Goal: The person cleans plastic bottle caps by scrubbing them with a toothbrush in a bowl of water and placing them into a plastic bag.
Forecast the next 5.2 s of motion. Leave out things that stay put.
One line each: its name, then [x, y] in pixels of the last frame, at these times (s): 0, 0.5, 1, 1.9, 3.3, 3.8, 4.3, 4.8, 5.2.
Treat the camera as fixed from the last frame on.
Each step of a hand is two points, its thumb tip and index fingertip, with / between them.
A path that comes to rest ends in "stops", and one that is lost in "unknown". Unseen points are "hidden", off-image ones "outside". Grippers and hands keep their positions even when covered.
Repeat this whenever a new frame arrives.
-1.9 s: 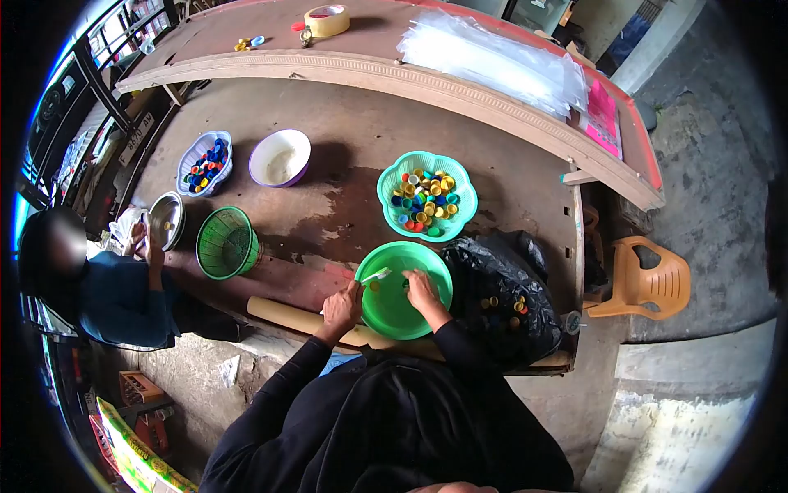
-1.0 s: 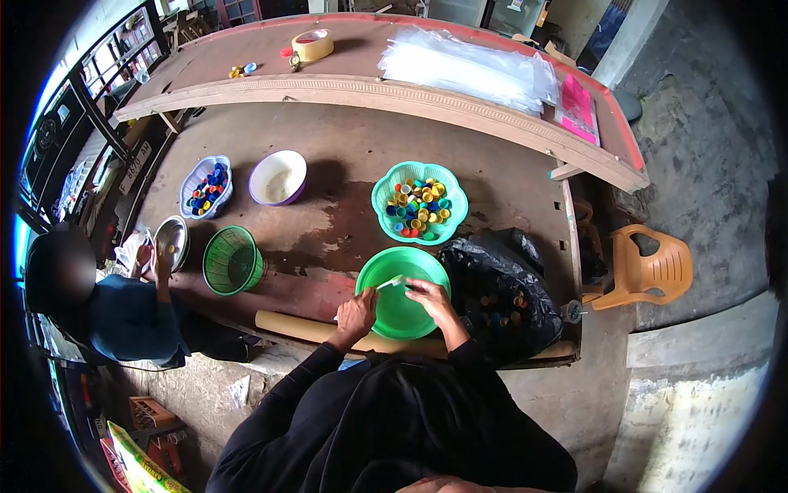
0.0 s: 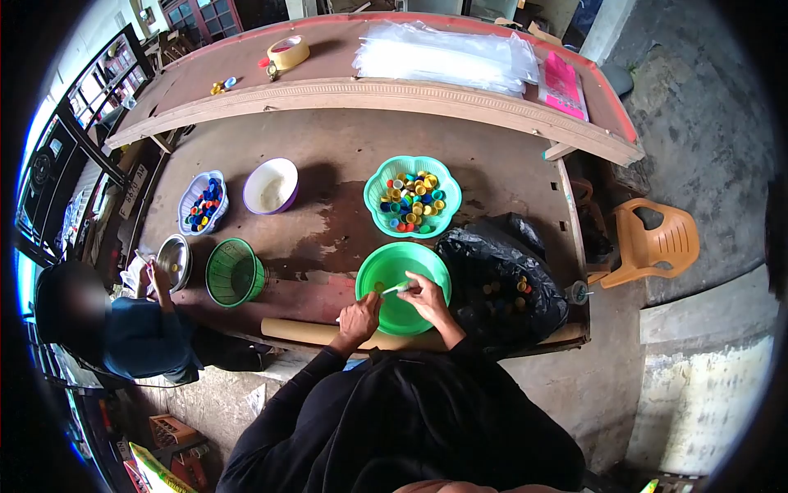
white and green toothbrush: [387, 291] [387, 291] [381, 288] [372, 288] [379, 294] [380, 288] [379, 286] [373, 282] [379, 294]
dark green bottle cap: [412, 286] [411, 289] [407, 290] [415, 242] hidden hidden hidden hidden hidden
yellow bottle cap: [378, 287] [378, 287] [378, 287] hidden [400, 288] [403, 285] [403, 279] [406, 281] [403, 286]
right hand: [401, 296]/[406, 274] [400, 298]/[409, 270] [401, 297]/[411, 271] [405, 251]/[409, 223] [396, 295]/[399, 265] [398, 296]/[407, 262] [408, 278]/[403, 275] [412, 277]/[405, 277] [401, 293]/[408, 268]

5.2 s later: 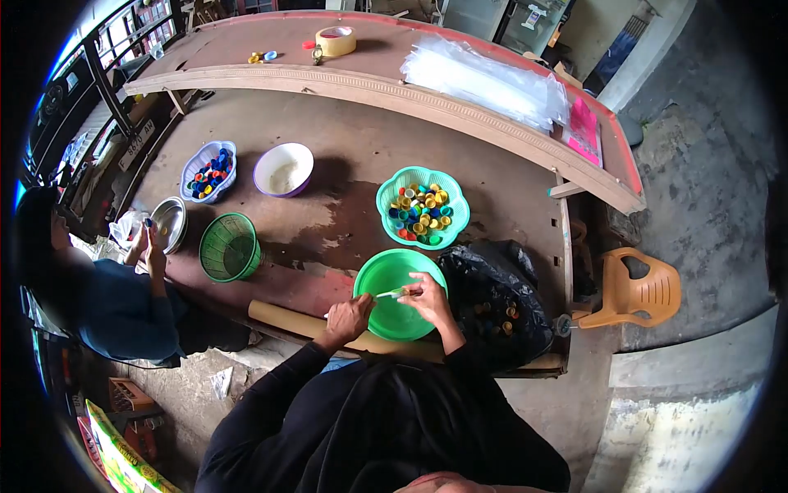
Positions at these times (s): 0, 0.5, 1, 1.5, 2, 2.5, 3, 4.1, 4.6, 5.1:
yellow bottle cap: [404, 292] [409, 289] [397, 298] [403, 289] [401, 291] [399, 293] [401, 292] [404, 293] [422, 266] [415, 211]
right hand: [401, 299]/[411, 276] [395, 299]/[406, 275] [397, 300]/[401, 281] [390, 297]/[404, 274] [403, 306]/[406, 286] [396, 300]/[407, 282] [407, 289]/[400, 290] [400, 299]/[412, 283] [425, 260]/[424, 257] [410, 223]/[413, 214]

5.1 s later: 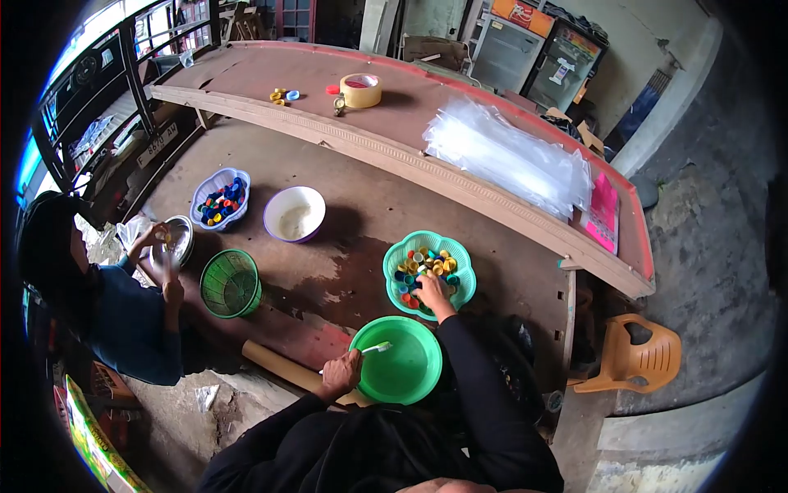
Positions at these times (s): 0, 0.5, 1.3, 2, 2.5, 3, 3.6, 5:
yellow bottle cap: hidden hidden hidden hidden [485, 383] [440, 370] [400, 346] [392, 356]
right hand: [415, 289]/[419, 281] [445, 287]/[452, 279] [485, 402]/[505, 384] [466, 397]/[478, 372] [469, 394]/[478, 382] [433, 377]/[441, 365] [396, 359]/[398, 345] [389, 361]/[407, 343]

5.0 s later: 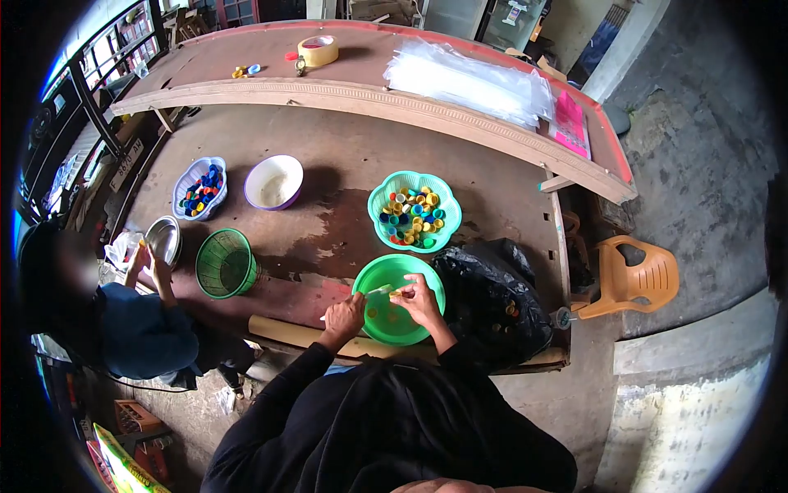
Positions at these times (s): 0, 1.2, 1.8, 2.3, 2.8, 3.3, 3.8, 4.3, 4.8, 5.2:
white and green toothbrush: [368, 293] [369, 291] [374, 298] [377, 305] [375, 304] [376, 303] [374, 304] [376, 304] [384, 304] [380, 291]
yellow bottle cap: [394, 295] [398, 290] [405, 297] [402, 302] [406, 304] [403, 304] [405, 302] [404, 304] [406, 303] [410, 293]

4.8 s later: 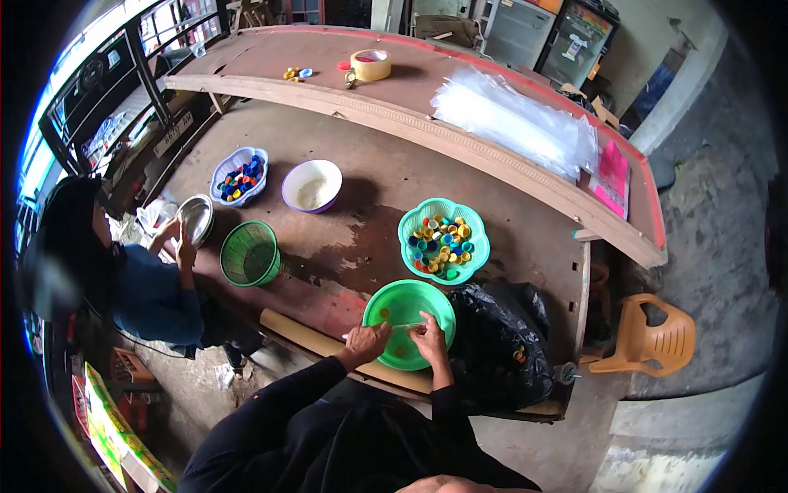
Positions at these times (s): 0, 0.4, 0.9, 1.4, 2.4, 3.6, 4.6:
white and green toothbrush: [394, 327] [393, 314] [394, 314] [386, 314] [386, 310] [382, 307] [387, 310]
left hand: [388, 333]/[382, 329] [389, 322]/[386, 317] [389, 324]/[383, 320] [381, 321]/[376, 316] stops

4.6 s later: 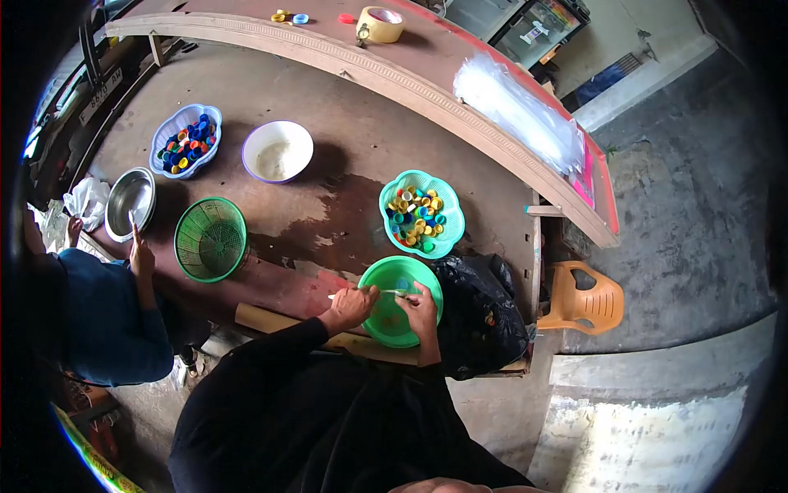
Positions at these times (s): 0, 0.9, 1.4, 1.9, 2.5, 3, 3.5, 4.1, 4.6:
yellow bottle cap: [408, 298] [409, 303] [407, 301] [410, 299] [415, 297] [404, 296] [405, 300] [429, 261] hidden
right hand: [397, 302]/[414, 284] [398, 304]/[416, 287] [396, 303]/[418, 284] [394, 308]/[411, 290] [408, 296]/[422, 283] [413, 295]/[403, 294] [413, 299]/[403, 298] [431, 261]/[428, 262] [400, 298]/[405, 285]

